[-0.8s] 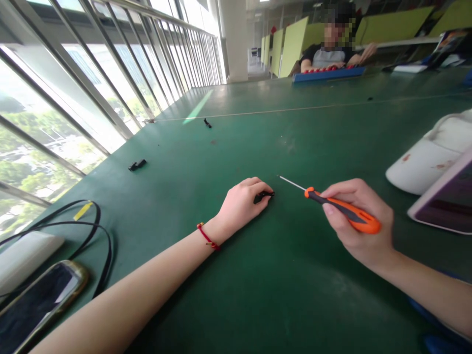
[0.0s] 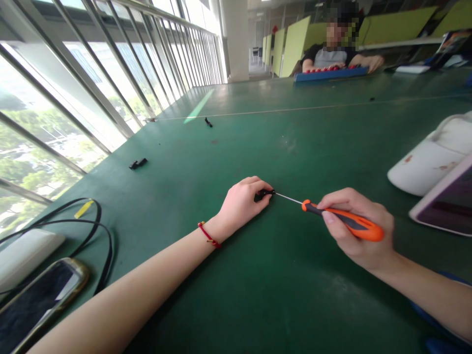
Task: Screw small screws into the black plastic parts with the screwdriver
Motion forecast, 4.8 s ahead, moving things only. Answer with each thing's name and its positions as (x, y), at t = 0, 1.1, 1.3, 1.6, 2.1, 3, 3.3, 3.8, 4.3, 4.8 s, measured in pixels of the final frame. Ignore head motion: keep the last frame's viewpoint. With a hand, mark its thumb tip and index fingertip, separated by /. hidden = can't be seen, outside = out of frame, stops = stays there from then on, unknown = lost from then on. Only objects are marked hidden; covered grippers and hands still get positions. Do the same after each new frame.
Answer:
orange and black screwdriver: (332, 213) (333, 213) (334, 203) (338, 202) (303, 160) stops
right hand: (322, 213)/(324, 216) (321, 211)/(322, 205) (329, 210)/(346, 190) (332, 196)/(342, 207) (295, 144)/(307, 157) (300, 148)/(301, 142) (297, 138)/(305, 149) (299, 147)/(298, 138) (296, 143)/(303, 141) (296, 143)/(303, 145)

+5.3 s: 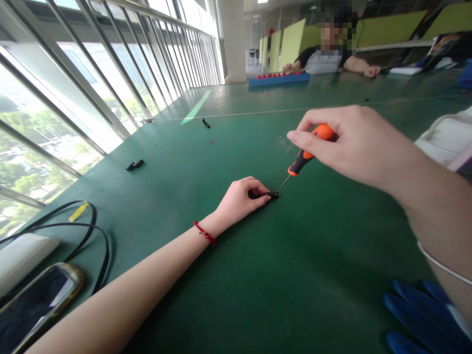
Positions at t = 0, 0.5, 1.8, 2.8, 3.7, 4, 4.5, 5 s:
left hand: (269, 198)/(269, 197) (269, 198)/(269, 197) (269, 198)/(269, 197) (271, 201)/(260, 201) (269, 196)/(273, 195) stops
right hand: (292, 143)/(302, 147) (297, 149)/(301, 141) (292, 145)/(303, 147) (296, 149)/(303, 156) (299, 145)/(303, 150) (299, 145)/(304, 151) (298, 145)/(304, 152) (294, 149)/(297, 137)

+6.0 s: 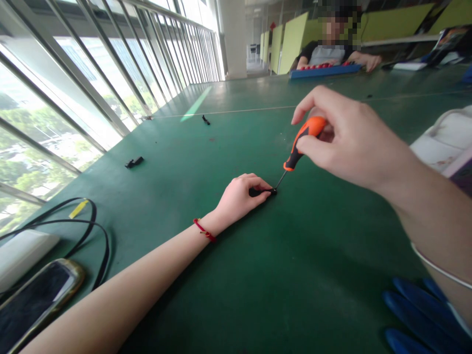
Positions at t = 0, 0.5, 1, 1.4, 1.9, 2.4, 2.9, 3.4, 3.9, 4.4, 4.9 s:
right hand: (292, 141)/(296, 136) (289, 136)/(301, 146) (294, 143)/(298, 137) (289, 140)/(300, 144) (293, 145)/(298, 140) (291, 141)/(300, 144) (286, 142)/(299, 147) (289, 147)/(296, 141) (290, 146)/(294, 142) (284, 144)/(296, 146) (290, 148)/(294, 138)

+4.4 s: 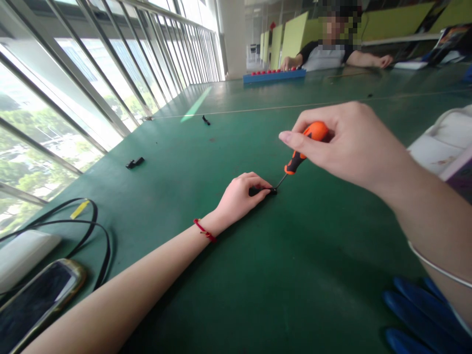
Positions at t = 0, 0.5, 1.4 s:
right hand: (284, 144)/(296, 146) (290, 148)/(294, 138) (292, 143)/(293, 133)

